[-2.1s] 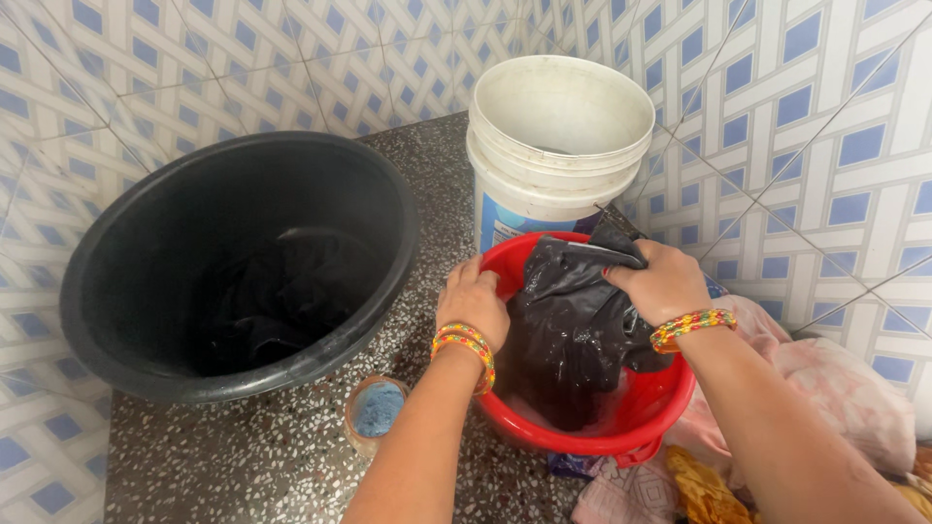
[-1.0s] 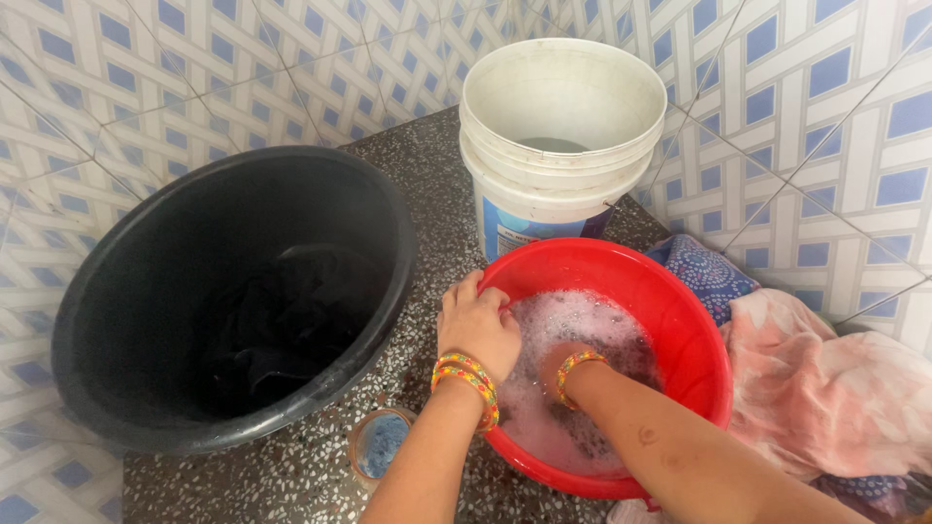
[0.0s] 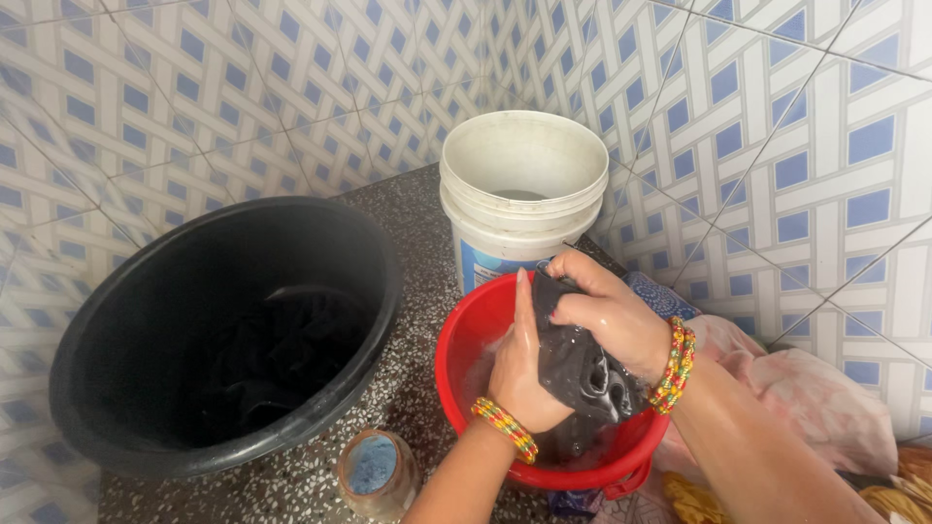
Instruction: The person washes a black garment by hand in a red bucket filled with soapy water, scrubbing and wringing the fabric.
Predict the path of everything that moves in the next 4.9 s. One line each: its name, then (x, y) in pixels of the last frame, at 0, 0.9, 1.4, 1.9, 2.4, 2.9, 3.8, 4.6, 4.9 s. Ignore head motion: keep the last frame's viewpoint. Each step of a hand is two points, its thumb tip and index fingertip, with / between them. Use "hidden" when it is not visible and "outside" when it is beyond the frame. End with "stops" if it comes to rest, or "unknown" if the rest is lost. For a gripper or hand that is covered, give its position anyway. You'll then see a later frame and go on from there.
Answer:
black garment: (580, 364) (569, 389) (480, 278) (519, 306) (567, 290) (521, 304) (416, 309) (505, 318) (532, 334)
left hand: (597, 370)/(514, 270) (584, 357)/(569, 325) (490, 271)/(461, 256) (523, 303)/(527, 289) (538, 282)/(500, 245) (574, 376)/(589, 362) (489, 275)/(505, 268) (514, 296)/(532, 300) (524, 291)/(562, 308)
right hand: (557, 313)/(540, 287) (524, 302)/(538, 279) (477, 392)/(523, 295) (518, 384)/(499, 339) (568, 320)/(534, 308) (523, 329)/(507, 300) (478, 367)/(522, 292) (531, 393)/(506, 371) (561, 412)/(511, 413)

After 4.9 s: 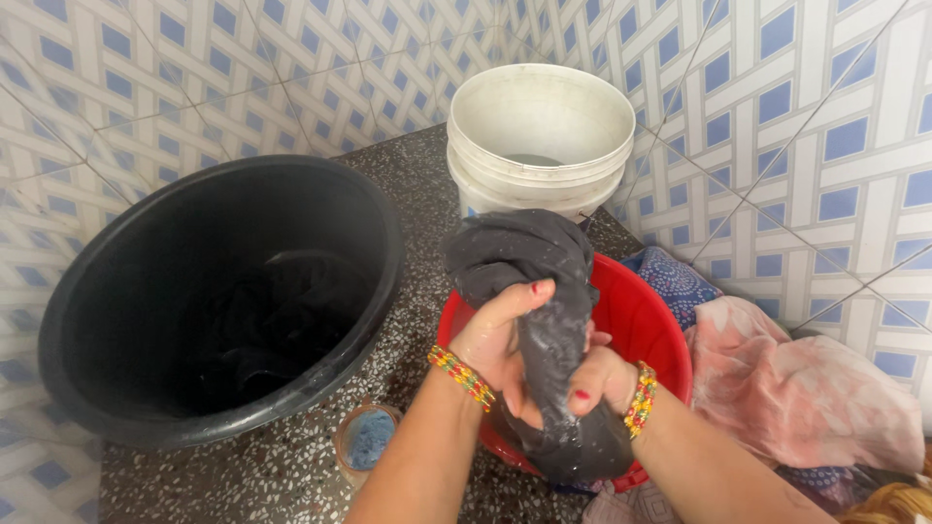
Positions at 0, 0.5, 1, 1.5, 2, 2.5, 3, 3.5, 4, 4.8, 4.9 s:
black garment: (550, 327) (591, 318) (589, 265) (527, 257) (520, 274) (511, 272) (530, 303) (527, 289) (550, 307) (542, 364) (539, 369)
left hand: (545, 281)/(585, 299) (550, 305)/(576, 313) (638, 371)/(639, 349) (577, 323)/(563, 296) (543, 267)/(557, 262) (502, 239)/(519, 240) (486, 221)/(507, 223) (525, 271)/(535, 278) (527, 235)/(553, 248) (533, 293)/(510, 310) (523, 292)/(504, 293)
right hand: (580, 414)/(524, 411) (621, 307)/(561, 262) (554, 313)/(555, 290) (510, 323)/(554, 254) (581, 261)/(542, 244) (515, 323)/(546, 247) (560, 326)/(563, 264) (539, 306)/(562, 302) (602, 232)/(569, 238) (602, 382)/(552, 341) (572, 404)/(532, 383)

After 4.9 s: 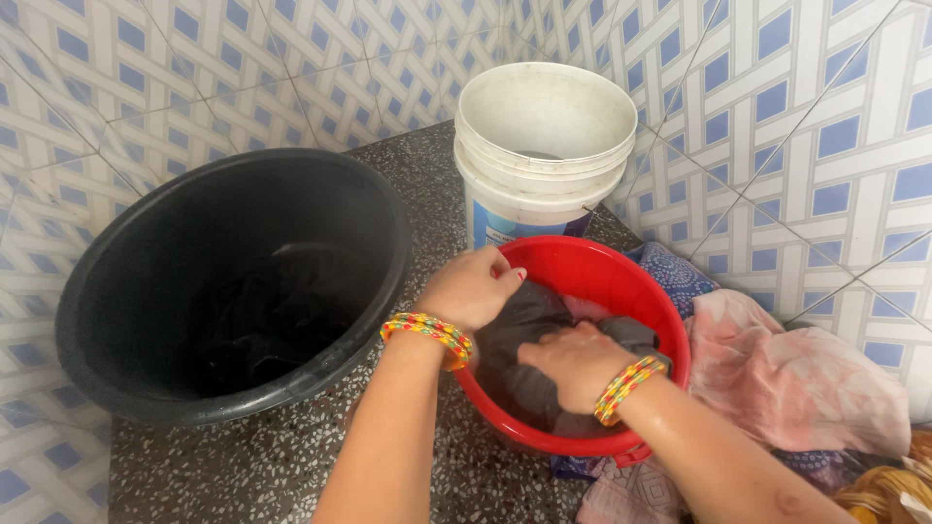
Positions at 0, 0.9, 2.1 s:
black garment: (536, 349) (535, 352) (558, 356)
left hand: (522, 273)/(504, 276) (460, 311)/(447, 294) (477, 302)/(457, 286)
right hand: (568, 381)/(529, 363) (581, 412)/(515, 354) (583, 343)/(568, 301)

